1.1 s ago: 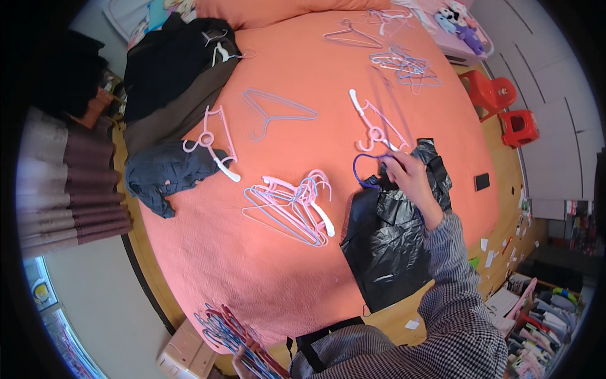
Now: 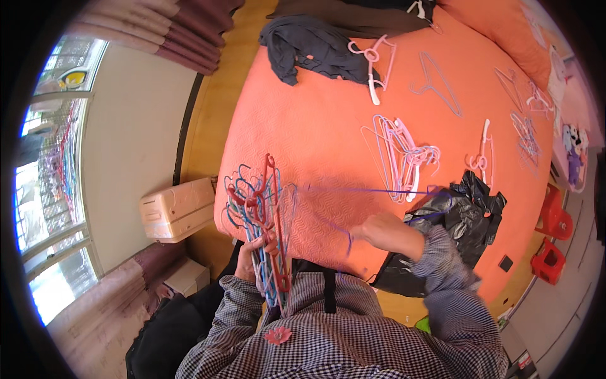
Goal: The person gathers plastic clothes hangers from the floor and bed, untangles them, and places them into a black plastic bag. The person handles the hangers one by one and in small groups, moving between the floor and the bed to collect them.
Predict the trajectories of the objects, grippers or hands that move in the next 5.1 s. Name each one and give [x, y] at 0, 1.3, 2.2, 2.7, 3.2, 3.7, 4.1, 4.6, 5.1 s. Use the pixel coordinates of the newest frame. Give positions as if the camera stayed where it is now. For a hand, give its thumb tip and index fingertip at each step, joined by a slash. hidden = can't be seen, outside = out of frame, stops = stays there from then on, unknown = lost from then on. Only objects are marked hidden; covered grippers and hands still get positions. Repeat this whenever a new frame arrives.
bunch of red and blue hangers: [263, 232] [299, 197] [297, 224] [290, 226] [302, 228] [297, 234] [300, 248] [357, 317] [454, 378]
light blue hanger: [438, 85] [438, 85] [452, 184] [395, 164] [393, 151] hidden hidden hidden hidden
bunch of pink and pale blue hangers: [401, 157] [401, 157] [401, 157] [401, 157] [401, 157] [394, 148] [376, 185] [372, 355] outside
left hand: [261, 236]/[269, 233] [306, 213]/[313, 202] [293, 245]/[307, 233] [282, 245]/[294, 236] [292, 246]/[308, 237] [291, 254]/[308, 242] [291, 256]/[307, 248] [360, 319]/[365, 312] [458, 378]/[460, 378]
right hand: [356, 237]/[354, 234] [301, 236]/[308, 224] [451, 204]/[460, 191] [394, 153]/[394, 151] [388, 174]/[414, 171] [394, 159]/[419, 158] [372, 194]/[378, 195] [366, 360]/[364, 358] outside

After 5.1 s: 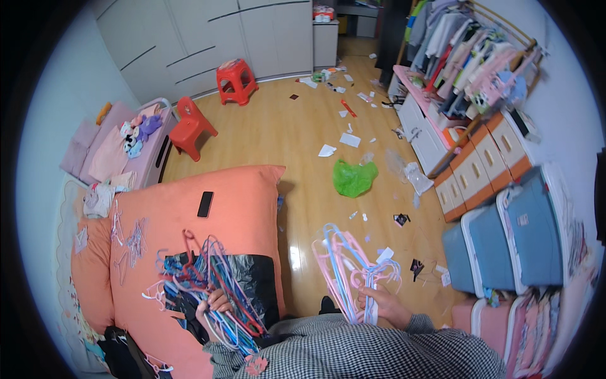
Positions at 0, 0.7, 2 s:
bunch of red and blue hangers: [216, 296] [240, 122] [162, 124]
bunch of pink and pale blue hangers: [352, 275] [340, 120] [190, 85]
left hand: [203, 302]/[210, 289] [239, 122]/[245, 116] [160, 126]/[160, 125]
right hand: [361, 290]/[362, 288] [349, 139]/[350, 139] [195, 85]/[197, 87]

